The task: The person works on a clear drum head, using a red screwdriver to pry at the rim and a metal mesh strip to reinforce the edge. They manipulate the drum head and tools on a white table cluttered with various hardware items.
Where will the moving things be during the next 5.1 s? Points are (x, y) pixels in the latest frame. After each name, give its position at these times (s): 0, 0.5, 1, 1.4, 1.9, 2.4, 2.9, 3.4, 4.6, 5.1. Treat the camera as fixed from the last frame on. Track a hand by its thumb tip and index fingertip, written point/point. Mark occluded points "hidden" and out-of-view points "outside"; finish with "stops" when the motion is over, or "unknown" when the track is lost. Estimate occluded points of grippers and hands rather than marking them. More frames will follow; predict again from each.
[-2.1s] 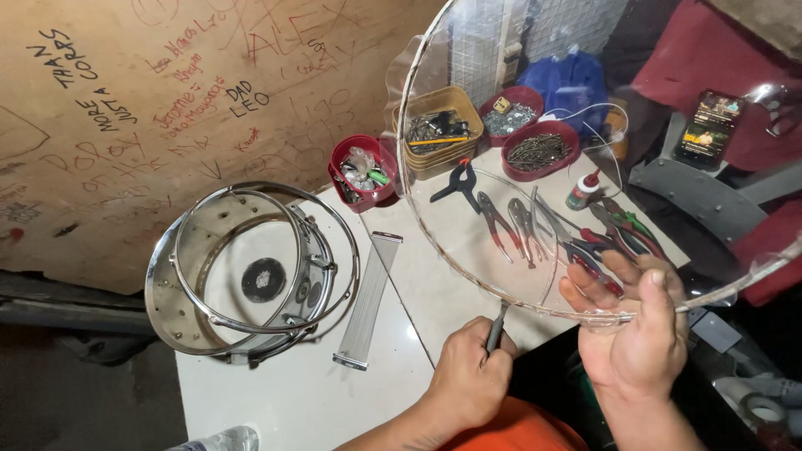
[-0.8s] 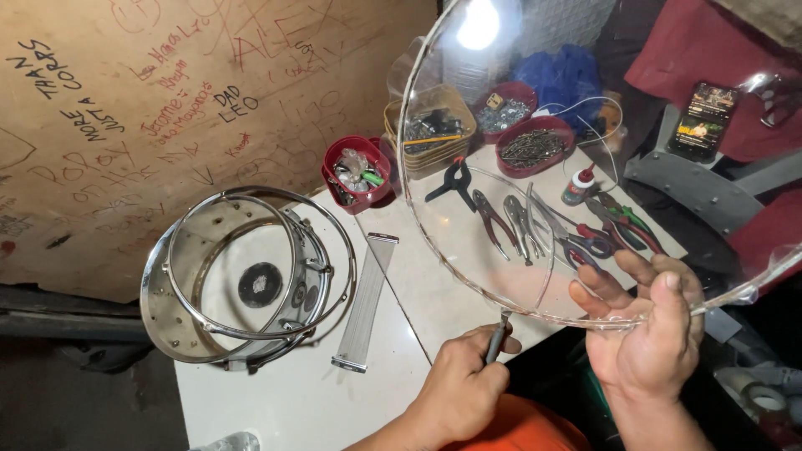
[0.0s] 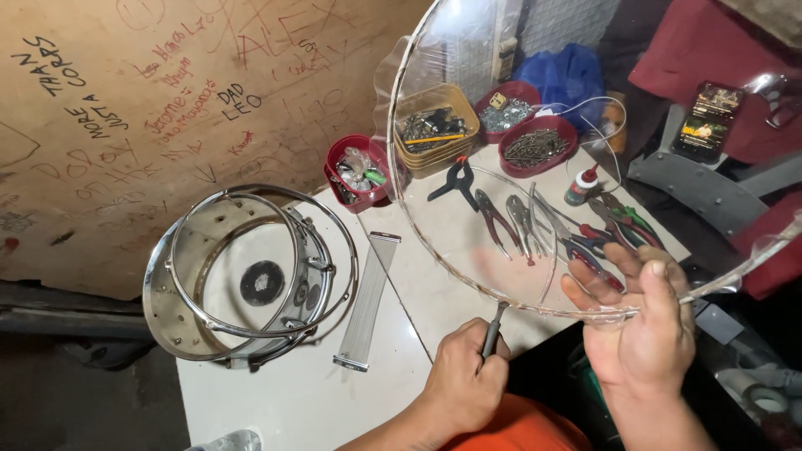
clear drum head: (601, 125) (605, 123) (590, 129) (582, 122) (575, 122) (553, 140) (565, 125) (561, 125) (574, 129) (546, 161)
small dark end nippers: (493, 332) (496, 334) (485, 337) (484, 336) (483, 331) (478, 336) (477, 331) (477, 329) (476, 337) (468, 342)
left hand: (490, 359)/(497, 365) (492, 362)/(517, 340) (481, 371)/(505, 345) (482, 365)/(499, 345) (480, 361)/(495, 347) (471, 371)/(496, 349) (472, 363)/(497, 339) (474, 354)/(486, 355) (470, 365)/(478, 367) (468, 365)/(480, 364)
right hand: (654, 262)/(641, 253) (661, 258)/(646, 247) (663, 250)/(649, 239) (653, 258)/(643, 247) (651, 250)/(640, 239) (636, 233)/(623, 222) (654, 255)/(636, 241) (645, 280)/(613, 278) (643, 254)/(632, 243) (627, 241)/(616, 231)

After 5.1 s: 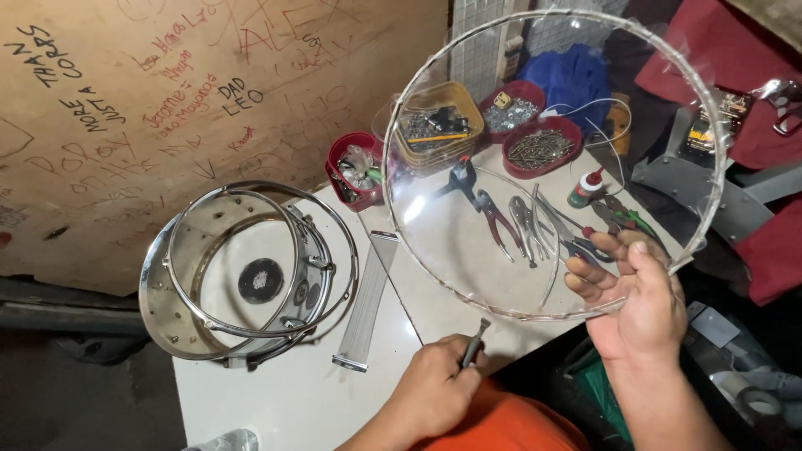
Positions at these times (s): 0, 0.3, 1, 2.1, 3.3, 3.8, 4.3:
clear drum head: (554, 164) (551, 168) (544, 175) (572, 148) (616, 139) outside outside
small dark end nippers: (472, 347) (440, 346) hidden hidden (415, 337) stops
left hand: (472, 370)/(483, 369) (446, 357)/(435, 352) (454, 349)/(448, 332) (499, 324)/(491, 322) (471, 326)/(473, 319) (551, 277)/(539, 284) (618, 296)/(634, 280)
right hand: (635, 248)/(624, 237) (637, 249)/(626, 238) (631, 252)/(619, 240) (655, 268)/(638, 253) (784, 246)/(737, 216) outside outside

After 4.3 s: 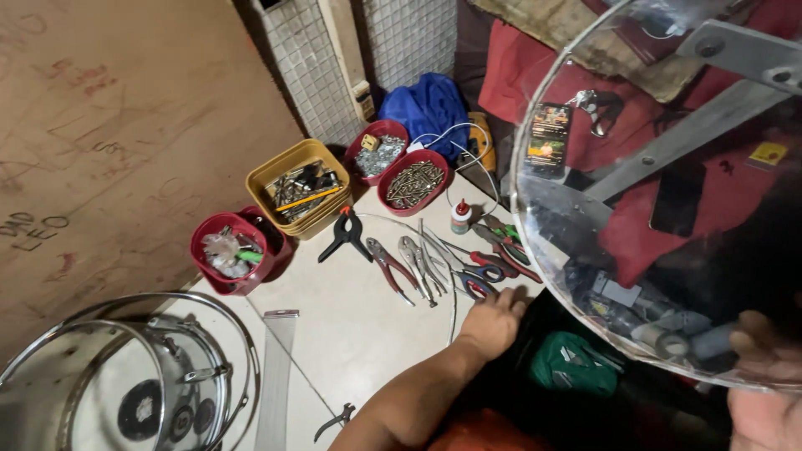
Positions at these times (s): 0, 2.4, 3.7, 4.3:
clear drum head: (683, 188) (367, 185) (388, 206) (390, 202)
red flathead screwdriver: (476, 288) outside outside outside
left hand: (517, 318)/(527, 297) outside outside outside
right hand: outside/(780, 324) (467, 332)/(464, 303) (474, 368)/(468, 343) (481, 368)/(479, 346)

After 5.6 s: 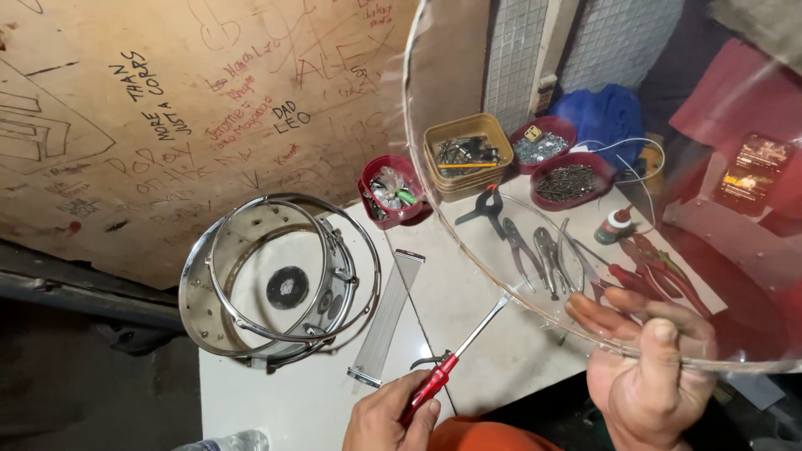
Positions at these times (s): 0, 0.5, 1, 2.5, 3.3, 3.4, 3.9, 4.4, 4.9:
clear drum head: (627, 157) (616, 136) (635, 151) (631, 134) (614, 172) (630, 167) (604, 175) (608, 175) (613, 175)
red flathead screwdriver: (450, 362) (439, 371) (420, 375) (430, 377) (406, 310) (422, 322) (487, 339) (504, 304) (504, 304)
left hand: (432, 405)/(430, 372) (441, 399)/(435, 369) (441, 401)/(431, 369) (436, 394)/(429, 360) (414, 348)/(403, 331) (427, 352)/(419, 337) (490, 370)/(477, 362) (492, 330)/(482, 318) (524, 373)/(530, 362)
right hand: (653, 323)/(653, 305) (674, 295)/(632, 280) (695, 322)/(650, 304) (695, 280)/(649, 267) (700, 258)/(665, 248) (699, 264)/(674, 249) (671, 286)/(648, 271) (736, 331)/(703, 308) (717, 313)/(680, 291)

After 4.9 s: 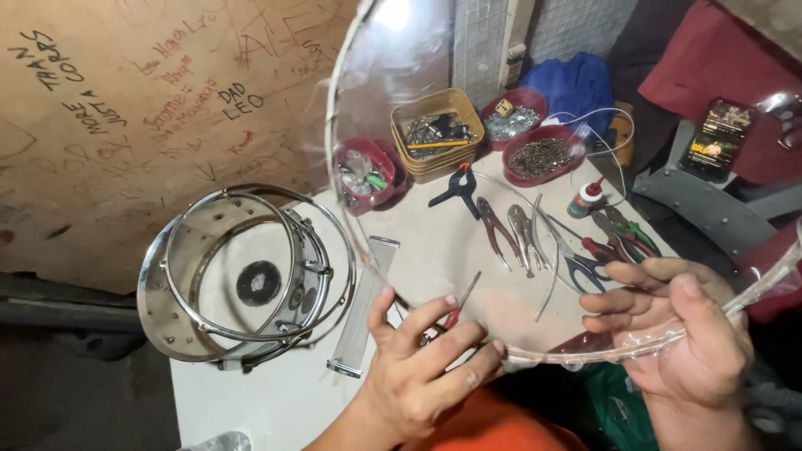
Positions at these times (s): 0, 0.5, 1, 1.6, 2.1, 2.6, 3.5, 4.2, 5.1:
clear drum head: (576, 150) (572, 156) (584, 170) (582, 162) (566, 182) (531, 225) (508, 255) (517, 249) (517, 249)
red flathead screwdriver: (457, 311) (457, 311) (457, 311) (457, 311) (456, 310) (438, 359) (435, 353) (442, 347) (446, 346)
left hand: (491, 364)/(498, 352) (486, 354)/(478, 348) (484, 339)/(480, 340) (490, 340)/(480, 332) (456, 339)/(447, 332) (431, 388)/(420, 377) (436, 400)/(421, 365) (416, 392)/(430, 360) (427, 390)/(436, 362)
right hand: (682, 287)/(646, 267) (666, 290)/(633, 268) (654, 294)/(624, 270) (655, 291)/(631, 271) (608, 260)/(592, 251) (556, 280)/(552, 283) (528, 308)/(519, 309) (531, 307)/(520, 318) (530, 308)/(523, 322)

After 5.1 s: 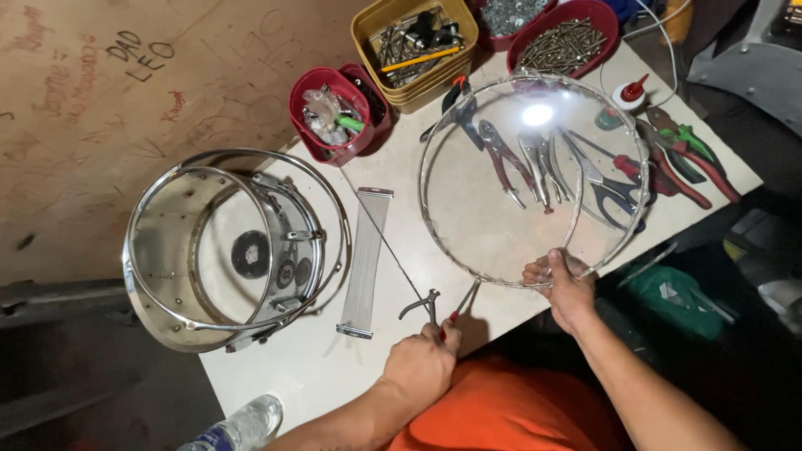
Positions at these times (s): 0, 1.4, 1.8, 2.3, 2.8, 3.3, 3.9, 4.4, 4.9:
clear drum head: (534, 182) (536, 179) (541, 179) (542, 183) (541, 182) (538, 182) (538, 177) (520, 193) (514, 181)
red flathead screwdriver: (452, 318) (451, 317) (450, 315) (454, 304) (458, 292) (451, 296) (453, 315) (433, 354) (471, 309)
left hand: (439, 355)/(447, 323) (437, 357)/(444, 322) (443, 334)/(439, 328) (436, 339)/(437, 322) (445, 317)/(443, 327) (436, 328)/(433, 334) (437, 353)/(436, 316) (427, 368)/(427, 362) (467, 335)/(460, 322)
right hand: (552, 249)/(544, 266) (553, 247)/(550, 256) (555, 250)/(549, 261) (555, 251)/(550, 263) (555, 250)/(546, 259) (556, 249)/(542, 260) (553, 248)/(546, 263) (554, 247)/(548, 258) (586, 222)/(568, 241)

